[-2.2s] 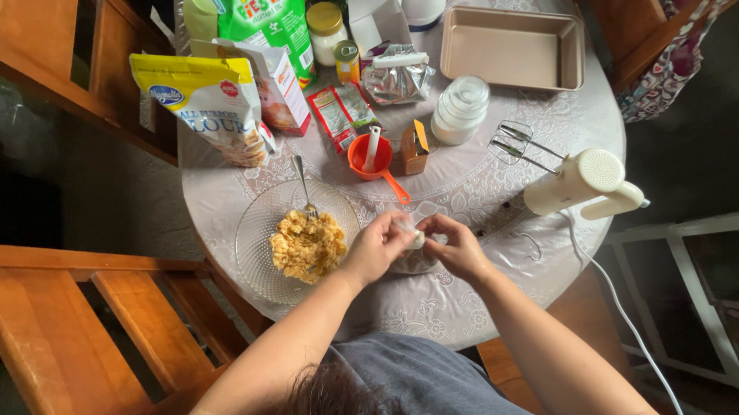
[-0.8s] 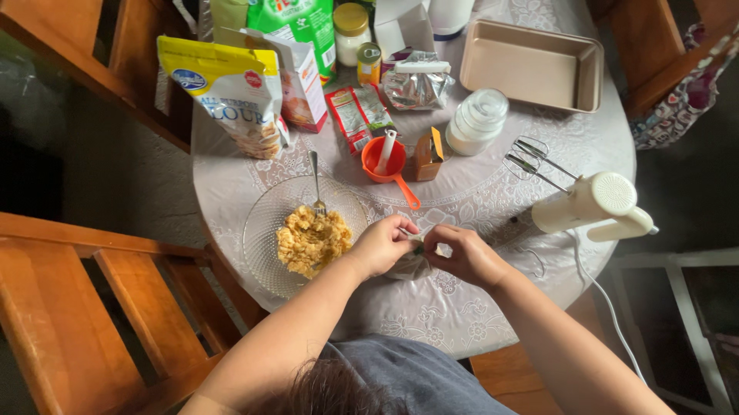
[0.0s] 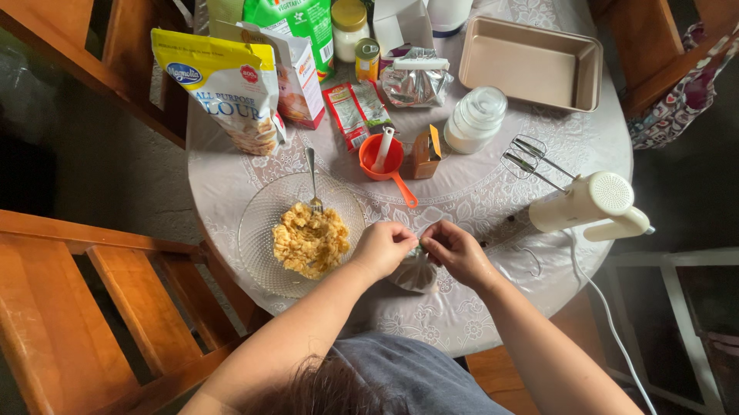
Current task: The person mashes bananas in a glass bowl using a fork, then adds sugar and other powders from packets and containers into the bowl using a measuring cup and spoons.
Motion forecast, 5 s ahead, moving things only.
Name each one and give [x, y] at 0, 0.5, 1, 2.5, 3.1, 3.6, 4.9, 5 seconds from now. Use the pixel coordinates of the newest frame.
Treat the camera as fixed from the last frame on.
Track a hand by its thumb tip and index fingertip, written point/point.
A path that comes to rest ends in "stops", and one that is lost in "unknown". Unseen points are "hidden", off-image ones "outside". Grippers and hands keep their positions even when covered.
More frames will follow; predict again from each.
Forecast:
clear plastic bag of brown sugar: [416, 269] [412, 269] [419, 267] [412, 255] [412, 250] [425, 248] [302, 181] [296, 180]
left hand: [417, 243]/[413, 240] [411, 241]/[411, 243] [412, 242]/[415, 237] [404, 246]/[399, 242] [397, 239]/[398, 237] [424, 243]/[421, 232] [251, 233]/[295, 201] [242, 229]/[279, 193]
right hand: [424, 241]/[424, 242] [424, 262]/[425, 250] [433, 256]/[433, 248] [435, 247]/[433, 245] [438, 226]/[435, 231] [463, 197]/[449, 201] [378, 171]/[346, 158] [371, 149]/[372, 141]

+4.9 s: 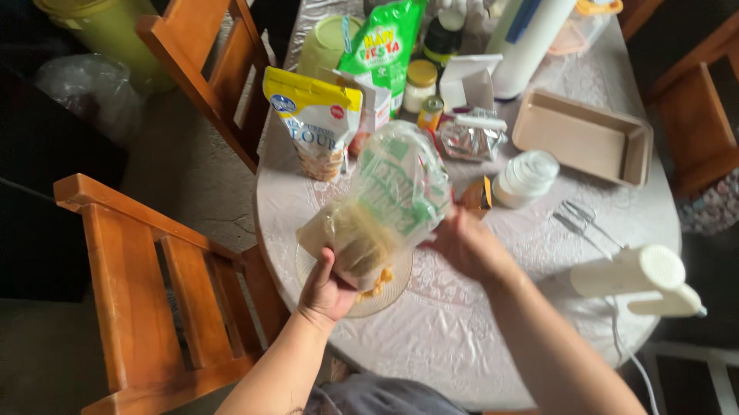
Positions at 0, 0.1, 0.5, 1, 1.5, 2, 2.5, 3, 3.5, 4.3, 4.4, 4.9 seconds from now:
clear plastic bag of brown sugar: [372, 213] [369, 211] [334, 187] [384, 172] [396, 189] stops
white measuring spoon: hidden hidden [438, 198] [454, 164] [452, 156] [450, 146] stops
left hand: [323, 252]/[360, 230] [318, 247]/[348, 220] [282, 221]/[326, 198] [339, 189]/[356, 179] [368, 192]/[368, 180] [386, 194]/[377, 185] [396, 194]/[377, 183] [397, 193]/[376, 182] [396, 189]/[376, 178] stops
right hand: [449, 215]/[417, 199] [432, 194]/[432, 187] [448, 184]/[443, 179] [458, 158]/[455, 156] [466, 162]/[458, 158] [453, 157]/[445, 155] [445, 168]/[438, 166] [444, 171]/[438, 170] [443, 171]/[437, 172] [440, 175]/[437, 170] [444, 176]/[441, 176] [446, 178]/[439, 176]

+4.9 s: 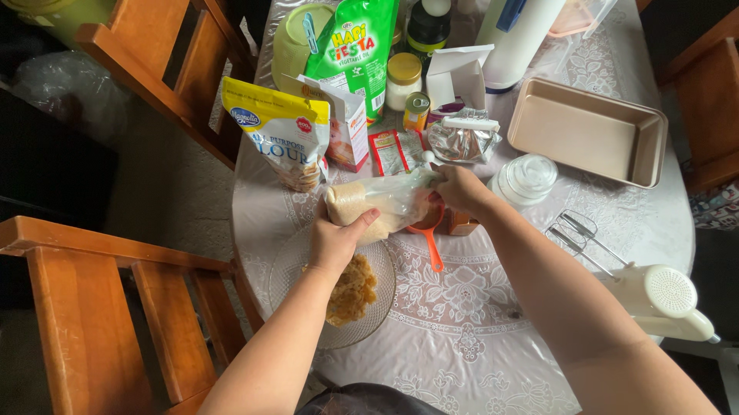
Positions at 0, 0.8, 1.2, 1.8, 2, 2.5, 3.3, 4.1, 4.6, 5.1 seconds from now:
clear plastic bag of brown sugar: [378, 204] [371, 205] [370, 205] [366, 207] [362, 207] [373, 187] [220, 200] [170, 234] [166, 240] [181, 233]
orange measuring cup: [425, 216] [425, 216] [425, 216] [425, 216] [425, 216] [425, 216] [425, 216] [414, 216] [383, 237] [331, 285]
left hand: [376, 212]/[351, 193] [367, 215]/[347, 198] [363, 215]/[341, 197] [360, 217]/[337, 202] [352, 219]/[331, 203] [346, 209]/[367, 192] [192, 249]/[248, 217] [154, 285]/[205, 249] [152, 290]/[199, 253] [164, 283]/[214, 249]
right hand: [433, 184]/[427, 181] [430, 178]/[430, 181] [429, 175]/[426, 176] [429, 175]/[429, 176] [427, 166]/[426, 165] [352, 130]/[361, 114] [456, 206]/[463, 208] [440, 240]/[438, 245] [426, 264]/[427, 260] [402, 310]/[380, 286]

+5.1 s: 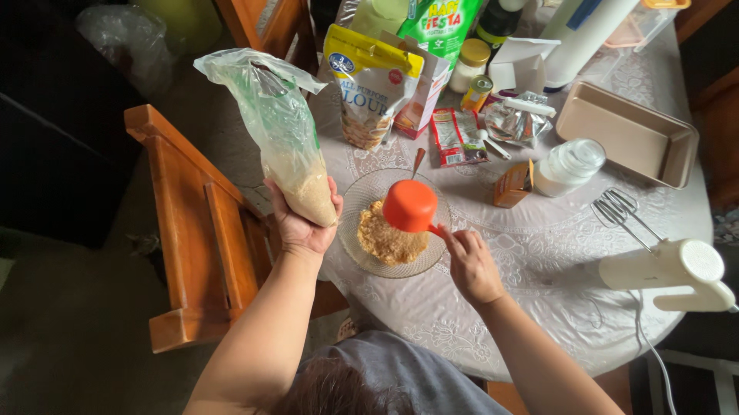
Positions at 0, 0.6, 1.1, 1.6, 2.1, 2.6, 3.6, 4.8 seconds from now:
clear plastic bag of brown sugar: [285, 141] [375, 143] [472, 158] [525, 155] [551, 159] [512, 174] [594, 79] [560, 167]
orange measuring cup: [410, 206] [498, 215] [508, 234] stops
left hand: [264, 180]/[306, 164] [344, 172]/[390, 165] [423, 173]/[456, 175] [481, 179]/[494, 189] [554, 148]/[567, 143] [524, 133]/[521, 151] [563, 22]/[585, 39] [567, 175]/[566, 155]
right hand: [456, 250]/[442, 224] [517, 256]/[506, 257] [529, 247]/[543, 236] [587, 130]/[580, 121] [570, 88]/[569, 80] [574, 131]/[578, 130] [715, 5]/[718, 10] [580, 92]/[580, 97]

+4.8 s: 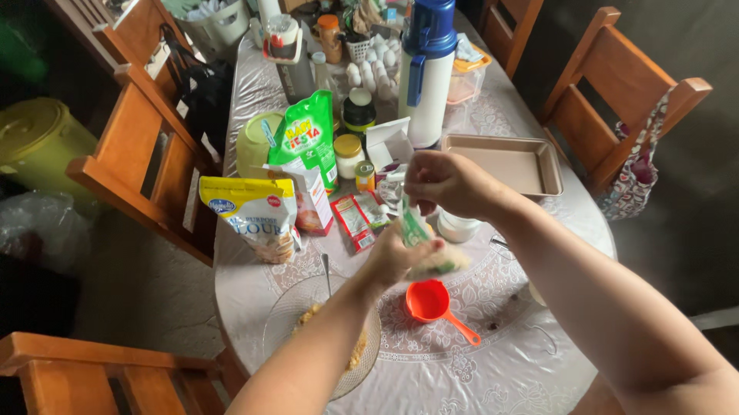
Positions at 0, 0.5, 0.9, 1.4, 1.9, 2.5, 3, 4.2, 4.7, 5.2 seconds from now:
clear plastic bag of brown sugar: [425, 244] [398, 286] [451, 235] [442, 223] [409, 252] [393, 258] [400, 283] [371, 188] [357, 197] [357, 197]
white measuring spoon: hidden hidden hidden hidden hidden [391, 215] [391, 215] hidden hidden [522, 156]
clear jar of white powder: [458, 227] [458, 227] [458, 227] [458, 227] [458, 227] [458, 227] [458, 227] [458, 227] [458, 227] [468, 181]
left hand: [436, 247]/[433, 224] [412, 259]/[422, 257] [445, 194]/[445, 194] [430, 204]/[429, 205] [397, 229]/[402, 222] [387, 239]/[383, 222] [388, 257]/[392, 244] [361, 177]/[356, 176] [358, 175]/[333, 152] [472, 222]/[472, 172]
right hand: [404, 186]/[408, 188] [444, 240]/[423, 209] [456, 279]/[445, 285] [479, 194]/[474, 177] [410, 231]/[417, 209] [400, 235]/[408, 217] [409, 264]/[402, 254] [416, 213]/[408, 212] [421, 212]/[414, 212] [503, 185]/[504, 168]

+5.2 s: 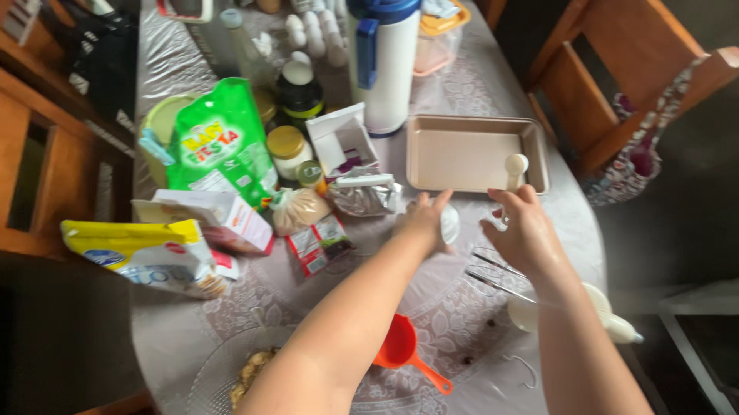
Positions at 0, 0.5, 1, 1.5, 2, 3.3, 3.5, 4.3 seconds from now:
white measuring spoon: [513, 182] [514, 264] outside outside [431, 398] [424, 411] [426, 407] [421, 402]
clear jar of white powder: [441, 228] [462, 292] outside outside stops
clear round jar lid: [446, 222] [463, 280] outside outside outside outside outside outside
left hand: [450, 255]/[449, 189] [463, 335]/[473, 260] outside/[391, 401] outside outside outside outside outside
right hand: [487, 220]/[489, 196] [452, 371]/[486, 260] outside outside outside/[446, 413] [452, 414]/[447, 404] [454, 412]/[452, 403] [453, 404]/[448, 400]

